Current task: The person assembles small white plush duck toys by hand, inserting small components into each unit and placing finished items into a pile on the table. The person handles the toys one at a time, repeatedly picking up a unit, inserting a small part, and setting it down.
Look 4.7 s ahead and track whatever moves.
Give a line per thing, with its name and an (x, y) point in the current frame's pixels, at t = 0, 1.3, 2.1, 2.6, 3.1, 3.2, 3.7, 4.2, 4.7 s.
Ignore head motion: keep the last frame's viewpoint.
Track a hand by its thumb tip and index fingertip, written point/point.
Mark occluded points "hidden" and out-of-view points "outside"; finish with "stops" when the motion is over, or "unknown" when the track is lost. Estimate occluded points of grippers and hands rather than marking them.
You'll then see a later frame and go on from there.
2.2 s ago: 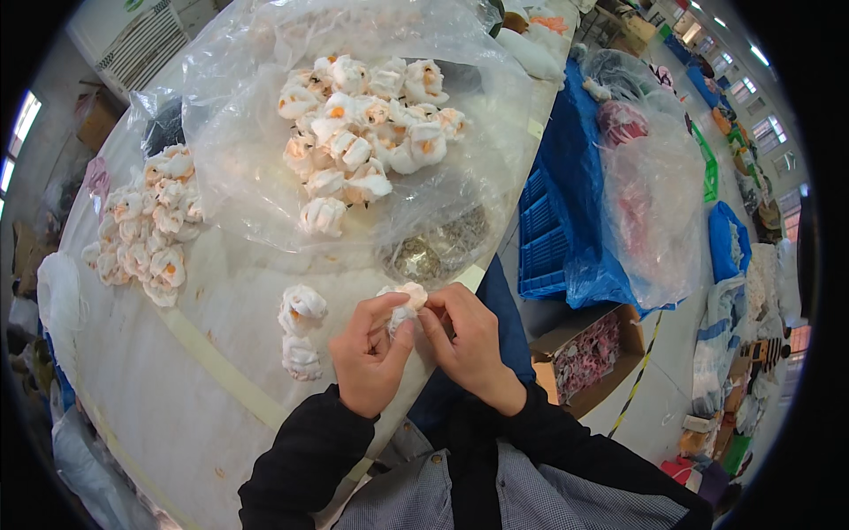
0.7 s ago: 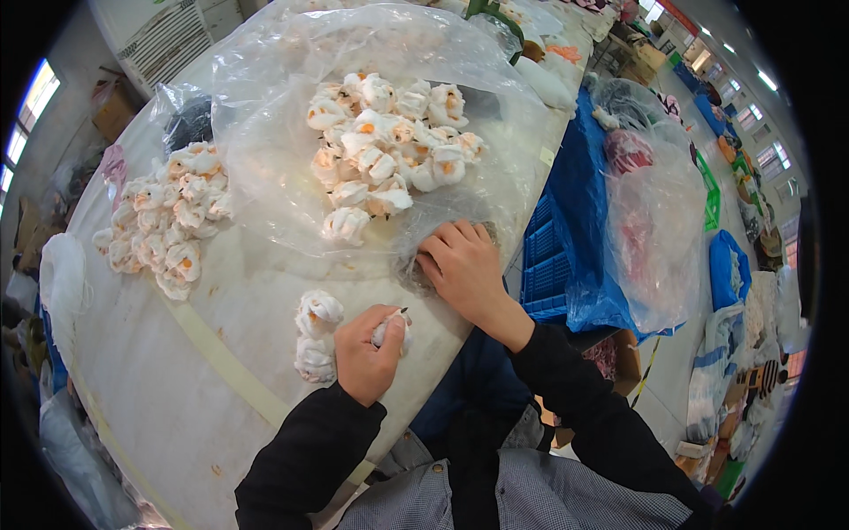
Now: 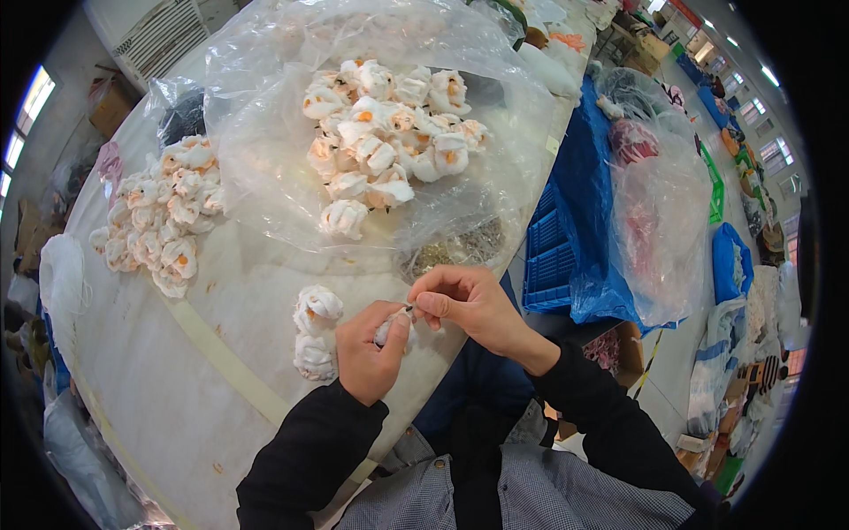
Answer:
white plush duck toy: (394, 330) (402, 333) (404, 336) (404, 345) hidden hidden hidden hidden hidden
white plush duck toy: (317, 309) (317, 309) (317, 309) (317, 309) (317, 309) (317, 309) (317, 309) (344, 303) (407, 338)
left hand: (403, 318)/(407, 313) (410, 322)/(416, 317) (415, 326)/(418, 320) (415, 338)/(420, 325) (428, 373)/(434, 358) (409, 335)/(412, 312) (275, 295)/(268, 266) (338, 307)/(334, 285) (418, 340)/(415, 322)
right hand: (420, 301)/(413, 301) (424, 322)/(422, 305) (425, 325)/(428, 316) (430, 334)/(431, 326) (442, 375)/(443, 362) (447, 374)/(447, 362) (430, 321)/(425, 320) (432, 313)/(427, 298) (434, 333)/(435, 314)

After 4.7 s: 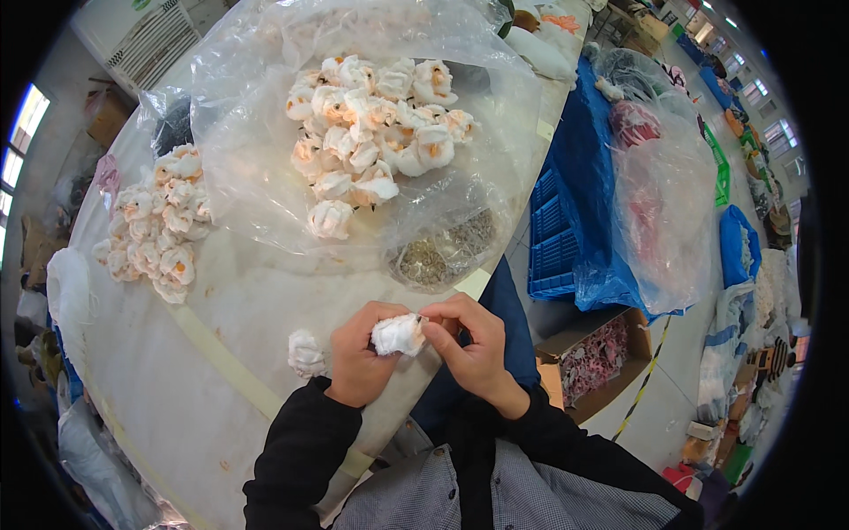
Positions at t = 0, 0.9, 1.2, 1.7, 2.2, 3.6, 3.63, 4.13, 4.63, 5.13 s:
white plush duck toy: (397, 335) (407, 347) (409, 352) (402, 342) (381, 332) (385, 337) (385, 337) (393, 338) stops
left hand: (410, 336)/(405, 319) (414, 348)/(416, 329) (415, 348)/(415, 331) (421, 341)/(417, 332) (390, 323)/(388, 326) (395, 328)/(394, 329) (395, 328)/(394, 329) (403, 331)/(400, 329) stops
right hand: (424, 330)/(424, 310) (426, 339)/(430, 335) (428, 334)/(427, 329) (423, 328)/(426, 323) (426, 263)/(429, 257) (411, 315)/(410, 314) (411, 316)/(410, 313) (415, 327)/(417, 322) stops

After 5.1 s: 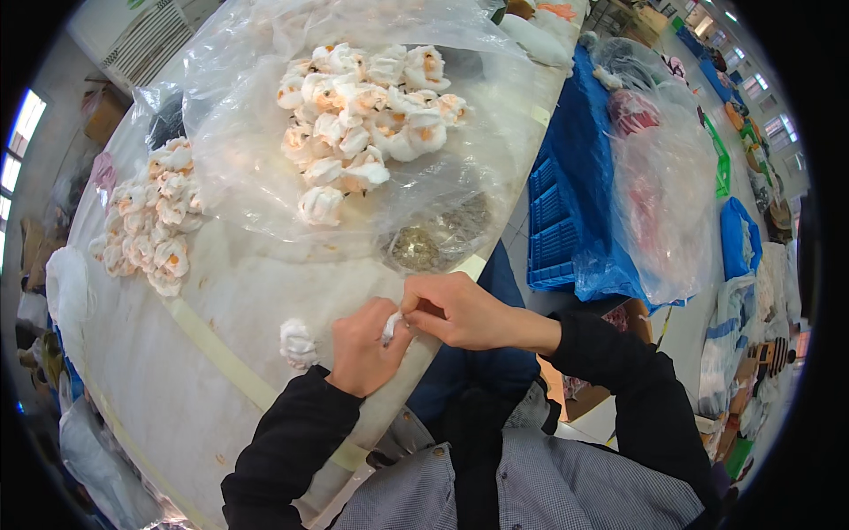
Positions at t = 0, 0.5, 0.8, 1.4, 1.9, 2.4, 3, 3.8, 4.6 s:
white plush duck toy: (393, 327) (387, 327) (385, 328) (384, 310) (376, 303) (386, 307) (390, 336) (374, 327) (375, 322)
left hand: (403, 324)/(396, 319) (399, 321)/(394, 322) (394, 316)/(389, 314) (379, 324)/(364, 284) (379, 318)/(374, 291) (383, 331)/(395, 300) (397, 333)/(398, 320) (385, 320)/(384, 318) (384, 314)/(383, 311)
right hand: (411, 320)/(416, 313) (409, 321)/(403, 308) (409, 318)/(404, 305) (450, 302)/(444, 313) (404, 311)/(404, 307) (396, 324)/(399, 313) (402, 317)/(406, 317) (416, 259)/(422, 248) (422, 256)/(422, 251)

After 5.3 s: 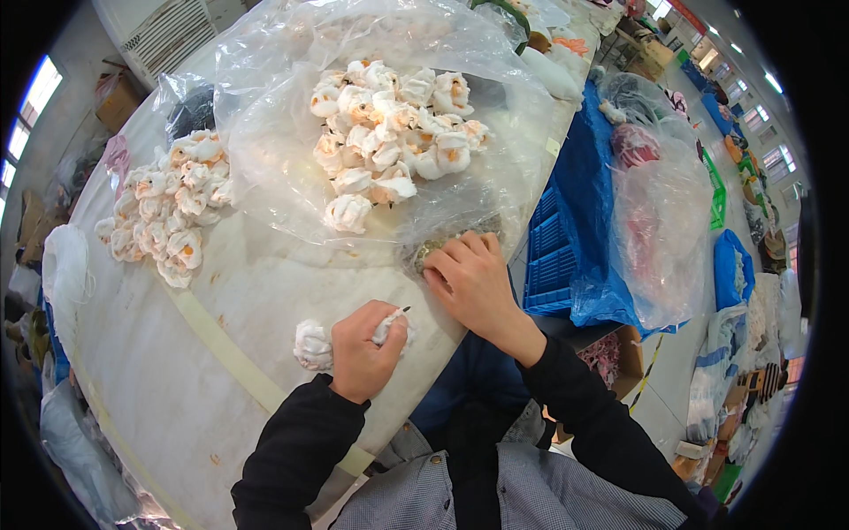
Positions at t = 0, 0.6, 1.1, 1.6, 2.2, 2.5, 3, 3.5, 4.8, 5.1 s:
white plush duck toy: (390, 329) (395, 334) (397, 335) (406, 340) (394, 336) (442, 135) (475, 106) stops
white plush duck toy: (313, 344) (313, 344) (313, 344) (313, 344) (313, 344) (313, 344) (348, 318) (395, 299) (419, 313) (413, 312)
left hand: (401, 320)/(399, 317) (406, 329)/(410, 321) (411, 329)/(410, 321) (417, 337)/(416, 327) (413, 335)/(413, 318) (313, 348)/(294, 314) (344, 342)/(333, 305) (394, 315)/(387, 321) (414, 329)/(423, 323) (410, 328)/(420, 314)
right hand: (431, 274)/(434, 269) (422, 309)/(417, 312) (422, 322)/(422, 314) (421, 329)/(426, 323) (421, 328)/(424, 320) (469, 160)/(471, 158) (400, 320)/(395, 304) (417, 333)/(417, 298) (437, 317)/(447, 310) (425, 332)/(434, 322)

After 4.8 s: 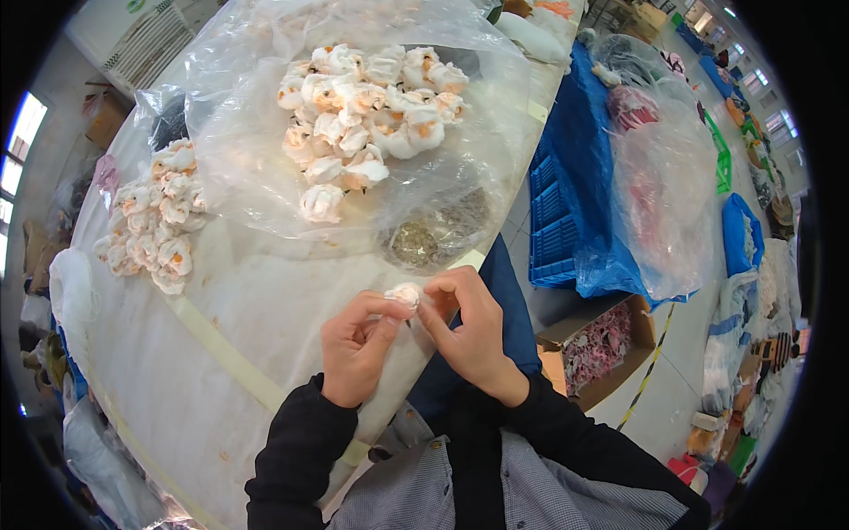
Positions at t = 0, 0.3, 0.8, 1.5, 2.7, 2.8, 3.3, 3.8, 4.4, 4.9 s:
white plush duck toy: (403, 299) (397, 299) (391, 336) (384, 324) stops
left hand: (397, 316)/(406, 310) (394, 316)/(404, 301) (403, 329)/(403, 317) (398, 318)/(392, 315) stops
right hand: (422, 303)/(432, 294) (409, 319)/(416, 309) (410, 319)/(415, 314) (421, 248)/(421, 244) (432, 246)/(430, 236) (431, 246)/(429, 237) (412, 249)/(430, 220) (412, 261)/(408, 243) (414, 280)/(414, 271) (401, 295)/(398, 288)

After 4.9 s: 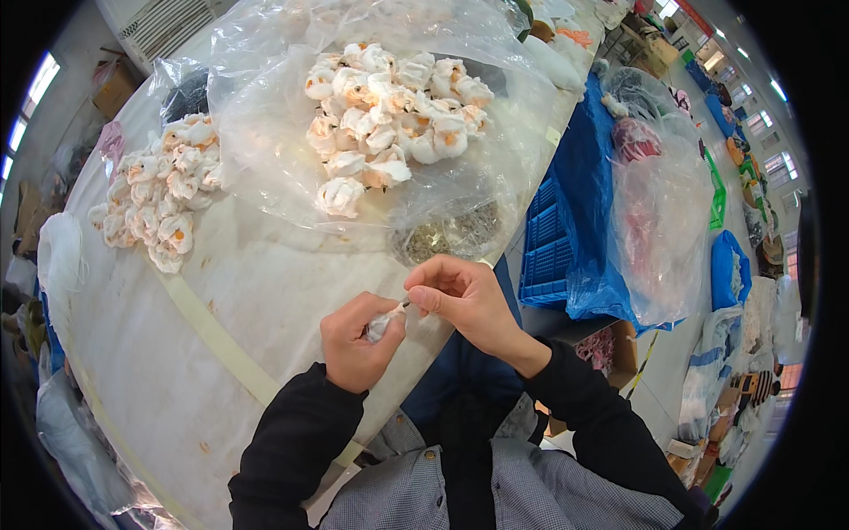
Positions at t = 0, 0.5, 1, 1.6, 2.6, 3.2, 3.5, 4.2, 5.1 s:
white plush duck toy: (385, 323) (384, 323) (394, 325) (396, 329) (397, 293) stops
left hand: (397, 317)/(395, 312) (399, 318)/(396, 312) (406, 321)/(405, 309) (408, 324)/(410, 310) (392, 306)/(383, 287) (386, 304)/(375, 280) (398, 310)/(389, 281) (387, 311)/(380, 282) (404, 320)/(414, 292)
right hand: (412, 295)/(409, 289) (411, 299)/(409, 296) (425, 314)/(425, 305) (420, 316)/(423, 311) (415, 294)/(414, 274) (407, 299)/(406, 284) (410, 300)/(409, 280) (408, 303)/(407, 289) (417, 313)/(420, 308)

